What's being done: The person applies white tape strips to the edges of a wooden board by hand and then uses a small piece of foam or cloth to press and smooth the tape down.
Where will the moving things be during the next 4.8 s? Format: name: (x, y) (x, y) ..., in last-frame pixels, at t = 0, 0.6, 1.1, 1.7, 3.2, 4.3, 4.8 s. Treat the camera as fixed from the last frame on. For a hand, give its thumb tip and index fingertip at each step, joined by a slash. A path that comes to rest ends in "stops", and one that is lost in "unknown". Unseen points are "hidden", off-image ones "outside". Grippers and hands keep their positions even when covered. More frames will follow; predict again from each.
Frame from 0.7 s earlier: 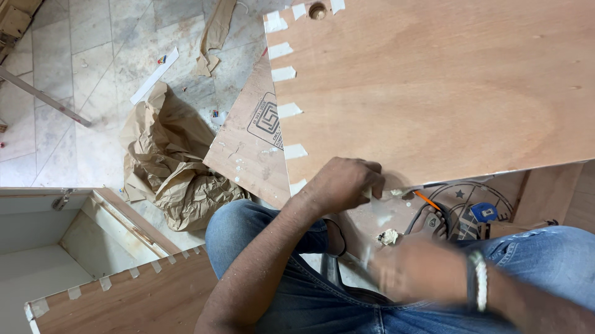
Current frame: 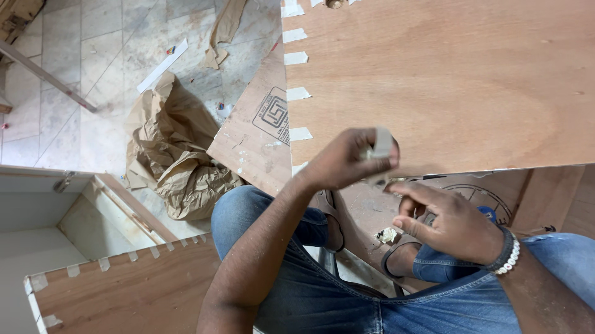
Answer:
plywood board with taped edges: (437, 85) (437, 85) (424, 83) (454, 95) stops
roll of white masking tape: (379, 153) (358, 128) (272, 96) (384, 145) (386, 152) (386, 151) (393, 155)
short strip of masking tape: hidden hidden (349, 170) (349, 170) (414, 192) (415, 193) (431, 207)
left hand: (393, 163)/(394, 158) (376, 134)/(375, 135) (293, 89)/(285, 84) (398, 159)/(385, 144) (394, 168)/(383, 154) (395, 167)/(382, 154) (396, 176)/(388, 153)
right hand: (395, 220)/(387, 188) (401, 201)/(397, 174) (423, 181)/(406, 146) (461, 195)/(450, 159) (417, 186)/(421, 176) (414, 186)/(420, 176) (442, 213)/(448, 216)

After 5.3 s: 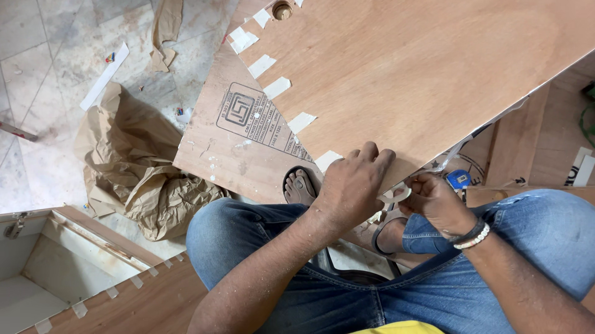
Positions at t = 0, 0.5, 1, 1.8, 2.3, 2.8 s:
plywood board with taped edges: (404, 72) (409, 74) (391, 84) stops
roll of white masking tape: (383, 186) (396, 184) (340, 130) (334, 119) stops
left hand: (379, 203)/(385, 155) (401, 206)/(395, 164) (364, 148)/(360, 140) (360, 133)/(334, 134) (358, 132)/(337, 130) (361, 133)/(340, 124)
right hand: (402, 195)/(403, 191) (396, 228)/(394, 214) (398, 188)/(398, 172) (353, 202)/(348, 181) stops

